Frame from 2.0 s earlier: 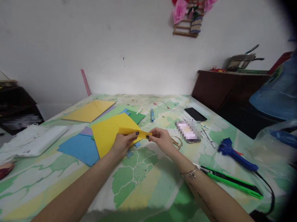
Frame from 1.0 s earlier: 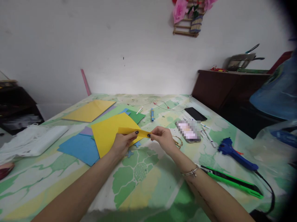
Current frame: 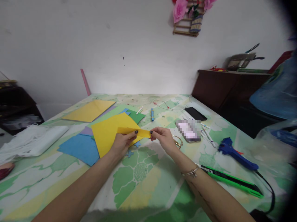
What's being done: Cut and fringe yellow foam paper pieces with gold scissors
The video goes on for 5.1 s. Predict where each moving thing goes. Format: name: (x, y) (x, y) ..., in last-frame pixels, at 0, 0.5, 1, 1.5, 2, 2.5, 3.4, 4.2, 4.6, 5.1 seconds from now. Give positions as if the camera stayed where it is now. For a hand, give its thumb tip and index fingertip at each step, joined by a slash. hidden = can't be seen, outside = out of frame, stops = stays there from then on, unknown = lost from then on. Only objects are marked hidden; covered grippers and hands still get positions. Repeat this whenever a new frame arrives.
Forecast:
yellow foam strip: (134, 131) (134, 131) (135, 131) (134, 131) (134, 131) (136, 132) (136, 131) (137, 155) (135, 155) (134, 151)
gold scissors: (176, 142) (176, 142) (176, 142) (176, 142) (176, 142) (176, 142) (176, 142) (176, 142) (176, 142) (166, 136)
left hand: (138, 132)/(135, 129) (138, 132)/(135, 129) (138, 132)/(135, 129) (138, 132)/(135, 129) (137, 131)/(135, 128) (138, 132)/(136, 129) (138, 132)/(136, 129) (144, 141)/(145, 139) (146, 141)/(145, 143) (142, 137)/(141, 138)
right hand: (151, 132)/(150, 134) (149, 135)/(149, 134) (149, 137)/(148, 136) (150, 137)/(148, 134) (150, 135)/(148, 131) (151, 137)/(150, 128) (150, 134)/(151, 134) (149, 138)/(146, 138) (150, 137)/(148, 138) (166, 138)/(168, 135)

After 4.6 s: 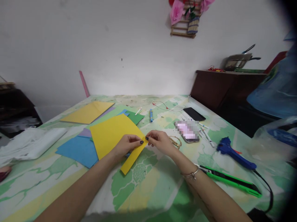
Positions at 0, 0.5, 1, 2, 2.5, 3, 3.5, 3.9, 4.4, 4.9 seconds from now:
yellow foam strip: (134, 157) (133, 152) (132, 151) (130, 145) stops
gold scissors: (174, 142) (164, 137) (163, 140) (154, 142) stops
left hand: (144, 142)/(143, 144) (141, 138)/(139, 139) (139, 135)/(138, 135) (136, 133)/(136, 132) (135, 131)/(135, 133) (137, 135)/(136, 133) (136, 134)/(135, 131) stops
right hand: (149, 138)/(147, 139) (165, 139)/(166, 136) (163, 140)/(166, 136) (153, 132)/(151, 149) (155, 130)/(153, 151) (155, 131)/(153, 152) (152, 136)/(153, 150) (152, 135)/(153, 152) (153, 132)/(154, 154) (154, 133)/(154, 153)

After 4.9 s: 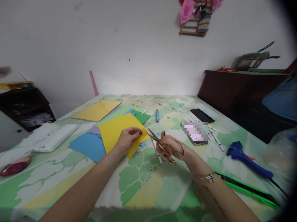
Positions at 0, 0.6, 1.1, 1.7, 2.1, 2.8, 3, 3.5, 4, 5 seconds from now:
yellow foam strip: (136, 144) (138, 149) (136, 152) (134, 152) (132, 152) (133, 151) (134, 148) (139, 151) (144, 145) (144, 145)
gold scissors: (163, 144) (160, 146) (159, 145) (156, 144) (157, 145) (161, 138) (163, 135) (160, 135) stops
green utility knife: (242, 187) (242, 187) (242, 187) (242, 187) (242, 187) (242, 187) (242, 187) (242, 187) (242, 187) (232, 183)
left hand: (143, 132)/(141, 131) (148, 138)/(148, 141) (148, 139)/(147, 144) (147, 139)/(148, 141) (148, 139)/(148, 142) (147, 137)/(146, 140) (145, 136)/(143, 136) (147, 134)/(146, 142) (139, 128)/(139, 128) (142, 133)/(142, 133)
right hand: (162, 133)/(161, 153) (159, 135)/(160, 156) (159, 134)/(159, 154) (155, 138)/(160, 153) (156, 136)/(159, 153) (157, 136)/(163, 142) (161, 135)/(163, 134) (149, 139)/(149, 142) (158, 133)/(157, 132) (209, 172)/(202, 167)

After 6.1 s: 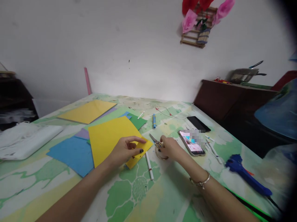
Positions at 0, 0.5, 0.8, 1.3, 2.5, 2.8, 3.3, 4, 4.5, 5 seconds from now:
gold scissors: (159, 146) (163, 146) (156, 140) (154, 148) (152, 152) stops
left hand: (144, 150)/(146, 143) (144, 146)/(144, 143) (142, 145)/(143, 145) (144, 148)/(145, 149) (145, 149)/(144, 152) stops
right hand: (159, 147)/(161, 144) (162, 150)/(162, 147) (163, 154)/(167, 162) (159, 167)/(165, 174) (157, 173)/(164, 175) stops

